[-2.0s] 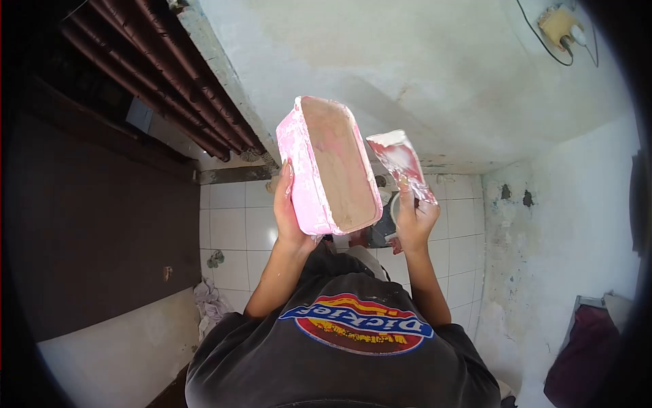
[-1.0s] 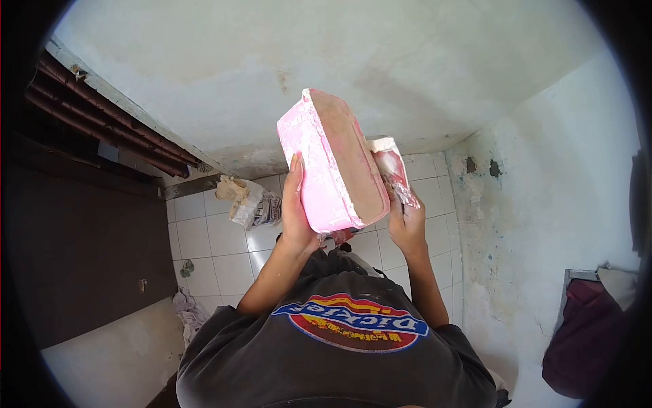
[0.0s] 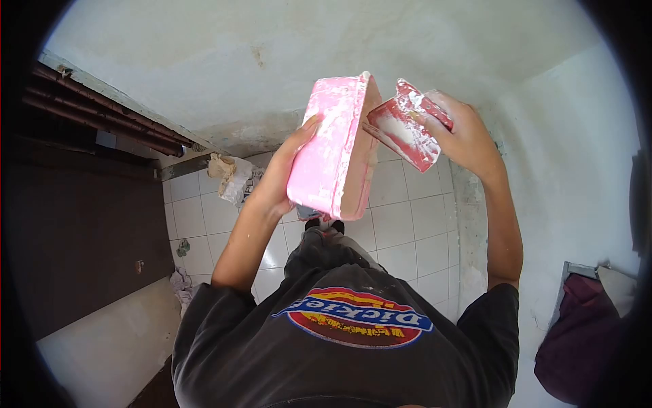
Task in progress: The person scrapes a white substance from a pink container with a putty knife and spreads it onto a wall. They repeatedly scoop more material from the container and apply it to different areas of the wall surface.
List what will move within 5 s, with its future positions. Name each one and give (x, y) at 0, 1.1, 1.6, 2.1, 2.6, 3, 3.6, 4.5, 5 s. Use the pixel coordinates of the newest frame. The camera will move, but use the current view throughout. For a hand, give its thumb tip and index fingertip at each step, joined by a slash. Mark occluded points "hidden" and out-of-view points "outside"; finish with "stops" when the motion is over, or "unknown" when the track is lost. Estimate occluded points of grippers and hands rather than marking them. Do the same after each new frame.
pink plastic container: (336, 146) (397, 140) (422, 129) (415, 113) (398, 99) (420, 109) (394, 118) (386, 121) (389, 118)
red putty knife: (407, 125) (444, 168) (482, 127) (495, 87) (499, 94) (481, 87) (478, 82) (482, 82) (490, 79)
left hand: (310, 120)/(326, 115) (368, 127)/(384, 126) (388, 120)/(404, 114) (385, 102)/(401, 90) (371, 82)/(383, 75) (405, 92)/(412, 87) (378, 103)/(387, 97) (368, 111)/(377, 102) (371, 107)/(379, 97)
right hand: (424, 112)/(425, 105) (455, 168)/(444, 158) (490, 133)/(482, 123) (503, 95)/(497, 87) (506, 99)/(501, 97) (478, 89)/(476, 88) (476, 86)/(476, 84) (476, 87)/(480, 82) (480, 79)/(482, 75)

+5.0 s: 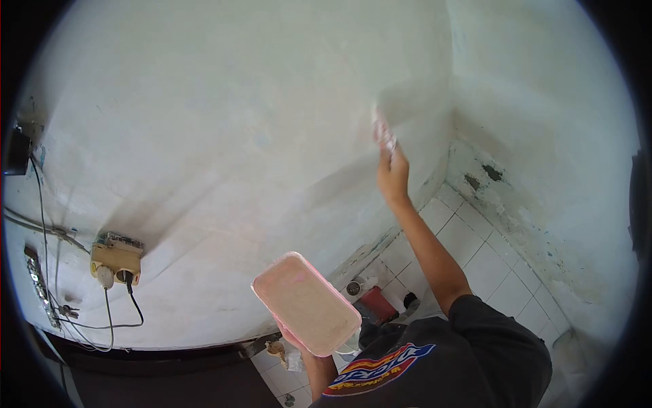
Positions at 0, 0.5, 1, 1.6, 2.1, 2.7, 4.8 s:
red putty knife: (384, 131) (378, 125) (386, 110) (386, 95) (345, 83) (301, 149) (304, 135)
right hand: (374, 150)/(373, 139) (372, 152)/(371, 133) (379, 133)/(376, 121) (389, 114)/(388, 102) (350, 112)/(350, 92) (327, 157)/(322, 143) (331, 136)/(321, 122)

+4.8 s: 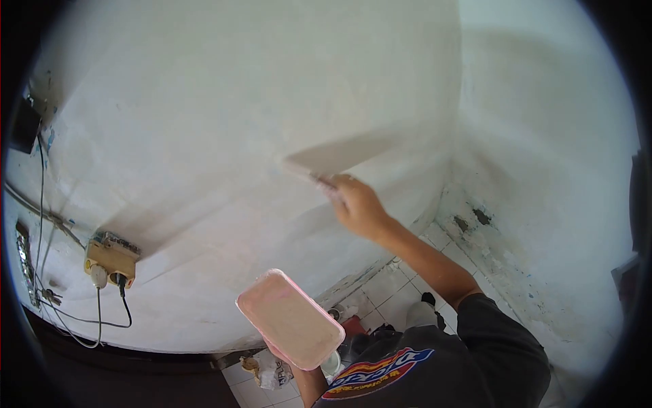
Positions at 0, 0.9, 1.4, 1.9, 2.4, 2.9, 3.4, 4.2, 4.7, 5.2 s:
pink plastic container: hidden (352, 272) (333, 281) (314, 290) (309, 288) (332, 269) (348, 259) (337, 270) (333, 270) (329, 275)
red putty knife: (312, 175) (418, 77) (385, 78) (382, 107) (410, 116) (440, 183) (388, 177) (407, 145) (390, 163) (396, 160)
right hand: (337, 180)/(330, 165) (426, 91)/(420, 80) (403, 104)/(392, 81) (392, 121)/(386, 112) (426, 119)/(417, 115) (444, 184)/(439, 186) (401, 190)/(400, 174) (411, 159)/(412, 151) (398, 177)/(399, 167) (406, 171)/(407, 161)

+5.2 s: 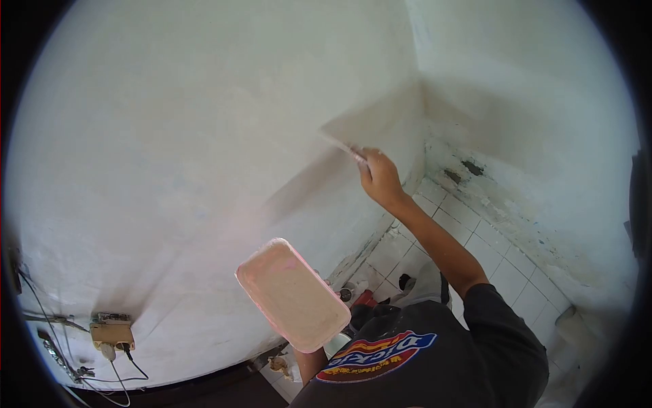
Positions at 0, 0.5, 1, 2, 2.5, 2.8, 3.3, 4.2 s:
pink plastic container: (293, 300) (291, 304) (296, 295) (345, 266) (360, 225) (368, 207) (357, 216) (344, 209)
red putty knife: (346, 147) (356, 127) (349, 144) (350, 136) (406, 138) (385, 162) (359, 205) (325, 202)
right hand: (362, 156)/(360, 144) (373, 135)/(368, 123) (366, 160)/(357, 142) (364, 154)/(356, 137) (410, 124)/(403, 127) (400, 164)/(396, 149) (374, 206)/(363, 188) (341, 204)/(335, 183)

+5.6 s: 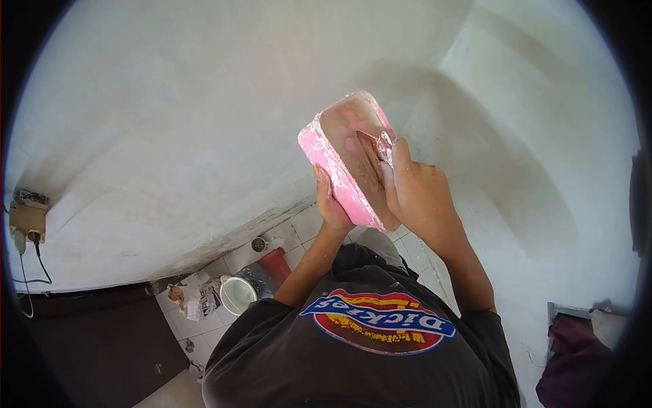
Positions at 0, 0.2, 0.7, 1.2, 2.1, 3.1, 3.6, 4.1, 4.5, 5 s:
pink plastic container: (350, 161) (354, 164) (368, 180) (389, 171) (402, 171) (403, 176) (416, 175) (403, 162) (403, 154) (391, 152)
red putty knife: (376, 153) (376, 166) (379, 162) (406, 153) (458, 132) (464, 147) (463, 144) (441, 181) (451, 131) (429, 129)
left hand: (315, 168)/(331, 138) (318, 169)/(340, 144) (336, 168)/(362, 155) (357, 162)/(382, 146) (371, 161)/(393, 154) (373, 161)/(391, 158) (396, 153)/(404, 153) (384, 146)/(392, 145) (374, 151)/(387, 137) (365, 156)/(373, 138)
right hand: (391, 170)/(399, 155) (383, 177)/(391, 155) (390, 162)/(396, 145) (416, 161)/(418, 139) (470, 136)/(465, 127) (479, 155)/(477, 146) (475, 138)/(470, 125) (451, 165)/(447, 156) (461, 125)/(464, 110) (441, 138)/(446, 117)

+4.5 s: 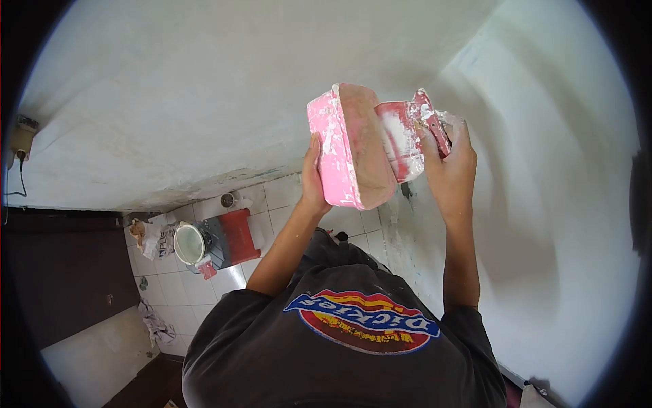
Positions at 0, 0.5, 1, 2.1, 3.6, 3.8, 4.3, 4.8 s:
pink plastic container: (350, 147) (337, 141) (320, 134) (292, 139) (295, 162) (304, 162) (289, 157) (274, 157)
red putty knife: (411, 136) (380, 125) (343, 113) (323, 136) (319, 169) (349, 151) (418, 126) outside
left hand: (313, 135)/(340, 125) (302, 138)/(325, 122) (282, 138)/(309, 118) (252, 149)/(281, 122) (260, 194)/(275, 162) (262, 186)/(279, 154) (238, 151)/(273, 131) (227, 161)/(254, 137)
right hand: (425, 132)/(436, 117) (391, 139)/(404, 117) (351, 133)/(363, 115) (334, 152)/(339, 131) (340, 196)/(350, 178) (365, 161)/(379, 146) (431, 128)/(440, 114) (402, 26)/(414, 4)

